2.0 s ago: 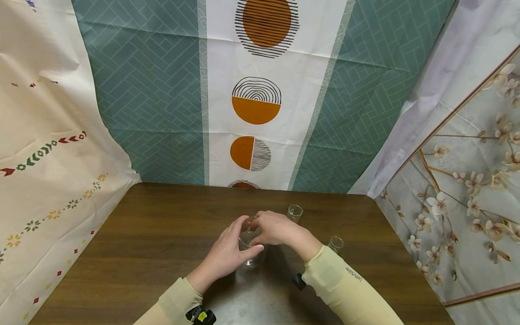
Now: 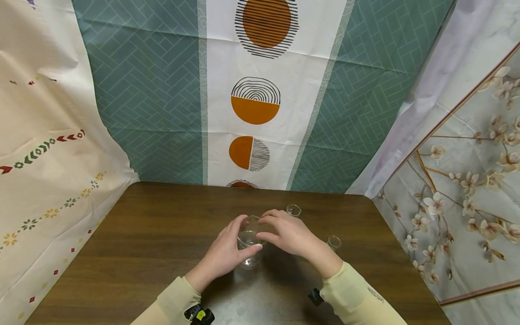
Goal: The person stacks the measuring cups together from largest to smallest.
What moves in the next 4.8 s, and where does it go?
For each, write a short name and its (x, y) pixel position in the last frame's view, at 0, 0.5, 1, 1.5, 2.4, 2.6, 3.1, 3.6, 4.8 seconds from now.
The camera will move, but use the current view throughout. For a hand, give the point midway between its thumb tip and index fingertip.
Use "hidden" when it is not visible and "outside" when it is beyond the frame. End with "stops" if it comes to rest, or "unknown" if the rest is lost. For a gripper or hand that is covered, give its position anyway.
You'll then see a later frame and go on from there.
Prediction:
right hand: (255, 231) (259, 231) (263, 230) (266, 229) (275, 227) (277, 226) (281, 225) (285, 223) (290, 218)

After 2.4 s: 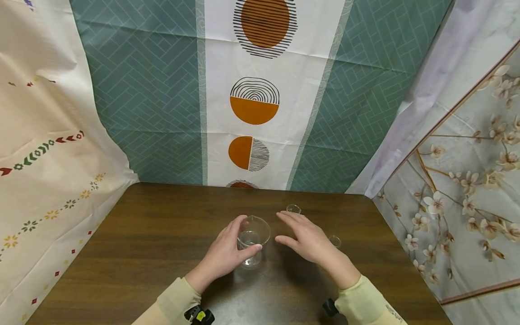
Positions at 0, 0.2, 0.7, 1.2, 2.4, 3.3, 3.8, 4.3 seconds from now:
right hand: (274, 227) (277, 226) (281, 225) (285, 223) (289, 218) (290, 216) stops

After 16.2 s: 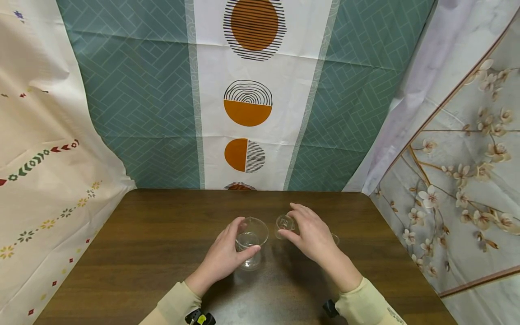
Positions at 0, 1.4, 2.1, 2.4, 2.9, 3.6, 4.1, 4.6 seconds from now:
small clear glass measuring cup: (284, 226) (281, 226) (280, 225) (279, 225) (278, 223) (275, 221) (270, 221) (265, 222)
right hand: (282, 226) (277, 226) (276, 226) (275, 225) (275, 223) (270, 221) (266, 221) (261, 221)

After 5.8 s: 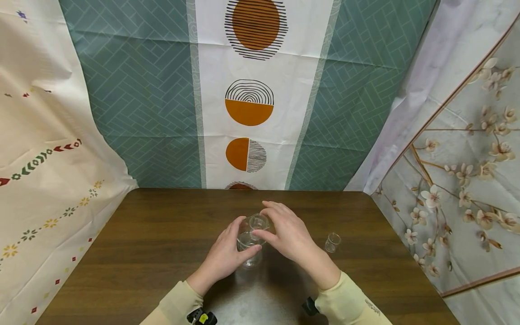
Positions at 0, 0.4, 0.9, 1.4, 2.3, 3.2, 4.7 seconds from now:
small clear glass measuring cup: (259, 226) (257, 226) (255, 228) (254, 229) (253, 231) (253, 233) (253, 236)

